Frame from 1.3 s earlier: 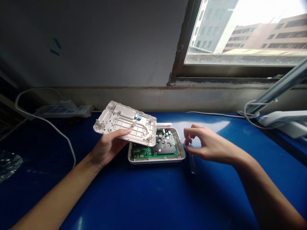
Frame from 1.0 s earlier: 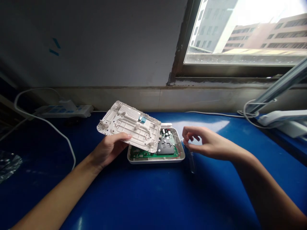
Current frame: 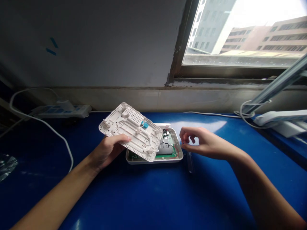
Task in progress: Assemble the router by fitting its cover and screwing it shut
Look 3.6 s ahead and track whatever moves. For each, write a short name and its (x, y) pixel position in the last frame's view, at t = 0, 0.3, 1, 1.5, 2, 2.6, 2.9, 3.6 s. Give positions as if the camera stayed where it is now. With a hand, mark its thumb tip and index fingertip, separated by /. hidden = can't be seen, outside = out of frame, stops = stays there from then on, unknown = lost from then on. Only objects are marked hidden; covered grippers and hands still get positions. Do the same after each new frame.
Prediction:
white perforated router cover: (131, 131) (133, 132) (126, 126) (124, 124) (126, 126) (126, 126) (126, 126) (129, 128)
blue fiber connector: (181, 145) (178, 145) (147, 124) (143, 120) (145, 121) (143, 119) (143, 118) (146, 120)
left hand: (134, 136)/(138, 121) (135, 137)/(139, 120) (129, 131)/(132, 119) (129, 129)/(129, 116) (130, 131)/(131, 117) (130, 132)/(133, 118) (130, 128)/(133, 116) (133, 132)/(137, 119)
right hand: (182, 146)/(183, 144) (177, 139)/(172, 141) (151, 127)/(148, 126) (146, 122)/(145, 123) (149, 123)/(148, 123) (151, 121)/(150, 123) (151, 121)/(150, 122) (154, 122)/(151, 123)

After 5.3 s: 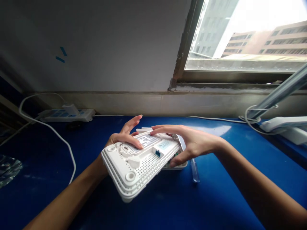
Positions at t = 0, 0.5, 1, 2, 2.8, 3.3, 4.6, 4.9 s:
white perforated router cover: (141, 160) (149, 136) (157, 146) (157, 149) (158, 148) (161, 142) (163, 136) (157, 135)
white router body with circuit board: (172, 164) (172, 164) (172, 164) (172, 164) (158, 161) (160, 136) (163, 146) (158, 146)
left hand: (138, 151)/(138, 149) (129, 126)/(127, 117) (136, 130)/(137, 129) (139, 135)/(135, 127) (143, 137)/(140, 129) (140, 141)/(143, 126) (144, 144)/(134, 118) (139, 139)/(129, 116)
right hand: (170, 165)/(151, 132) (167, 161)/(155, 121) (168, 172)/(163, 128) (168, 171)/(162, 134) (169, 172)/(162, 137) (183, 139)/(189, 110) (182, 132)/(184, 115) (188, 141)/(188, 137)

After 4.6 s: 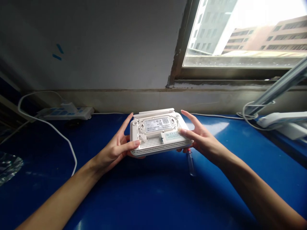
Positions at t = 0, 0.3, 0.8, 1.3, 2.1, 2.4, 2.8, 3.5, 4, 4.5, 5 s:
white perforated router cover: (159, 132) (154, 131) (159, 140) (161, 143) stops
white router body with circuit board: (160, 141) (154, 142) (158, 150) (162, 154) stops
clear-handled screwdriver with red collar: (190, 162) (190, 162) (190, 162) (199, 156) (161, 143) (157, 143) (157, 143) (160, 148) (172, 140) (209, 123) (213, 143)
left hand: (141, 140)/(131, 115) (136, 135)/(127, 113) (143, 140)/(137, 121) (144, 146)/(142, 129) (155, 148)/(159, 142) (155, 148)/(158, 143) (153, 147)/(157, 141) (155, 152)/(160, 145) (158, 154)/(162, 145) (157, 161)/(162, 139) (151, 162)/(157, 140)
right hand: (179, 128)/(182, 112) (185, 137)/(185, 133) (190, 161)/(191, 156) (198, 151)/(198, 147) (180, 142)/(178, 139) (195, 118)/(195, 125) (180, 142)/(171, 141) (174, 149)/(173, 136) (180, 132)/(175, 129) (205, 126)/(200, 122) (209, 149)/(201, 148)

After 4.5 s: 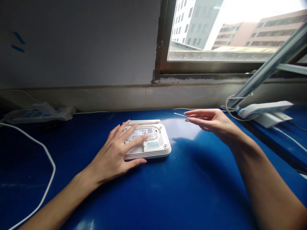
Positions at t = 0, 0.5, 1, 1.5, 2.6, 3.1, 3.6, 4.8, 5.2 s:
clear-handled screwdriver with red collar: (193, 117) (196, 136) (193, 135) (195, 135) (195, 129) (191, 132) (182, 116) (173, 113) (161, 116)
small dark screw: hidden (172, 148) (172, 148) (173, 146) (168, 136) (165, 140) (159, 133) (160, 128) hidden
left hand: (142, 158)/(147, 136) (136, 160)/(142, 137) (140, 159)/(145, 136) (141, 159)/(147, 135) (168, 138)/(170, 140) (164, 141)/(166, 143) (159, 134)/(160, 135) (143, 144)/(143, 129) (141, 156)/(143, 131)
right hand: (188, 120)/(185, 117) (191, 143)/(185, 142) (188, 144)/(183, 144) (191, 142)/(185, 142) (189, 133)/(183, 133) (185, 136)/(180, 137) (180, 120)/(185, 112) (168, 116)/(174, 105) (158, 122)/(156, 105)

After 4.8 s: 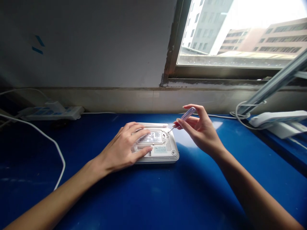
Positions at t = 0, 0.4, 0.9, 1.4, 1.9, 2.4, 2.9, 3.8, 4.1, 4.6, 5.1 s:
clear-handled screwdriver with red collar: (183, 118) (170, 120) (174, 126) (174, 127) (171, 127) stops
left hand: (150, 149)/(150, 133) (148, 160)/(150, 135) (145, 168)/(149, 136) (144, 169)/(148, 136) (145, 168)/(148, 137) (145, 168)/(148, 138) stops
right hand: (178, 121)/(183, 109) (166, 126)/(165, 109) (171, 124)/(169, 115) (171, 123)/(167, 115) (173, 122)/(166, 112) (174, 122)/(165, 111) (172, 124)/(165, 113) (171, 126)/(166, 115) (173, 123)/(166, 114) (172, 121)/(164, 112) (171, 123)/(164, 112)

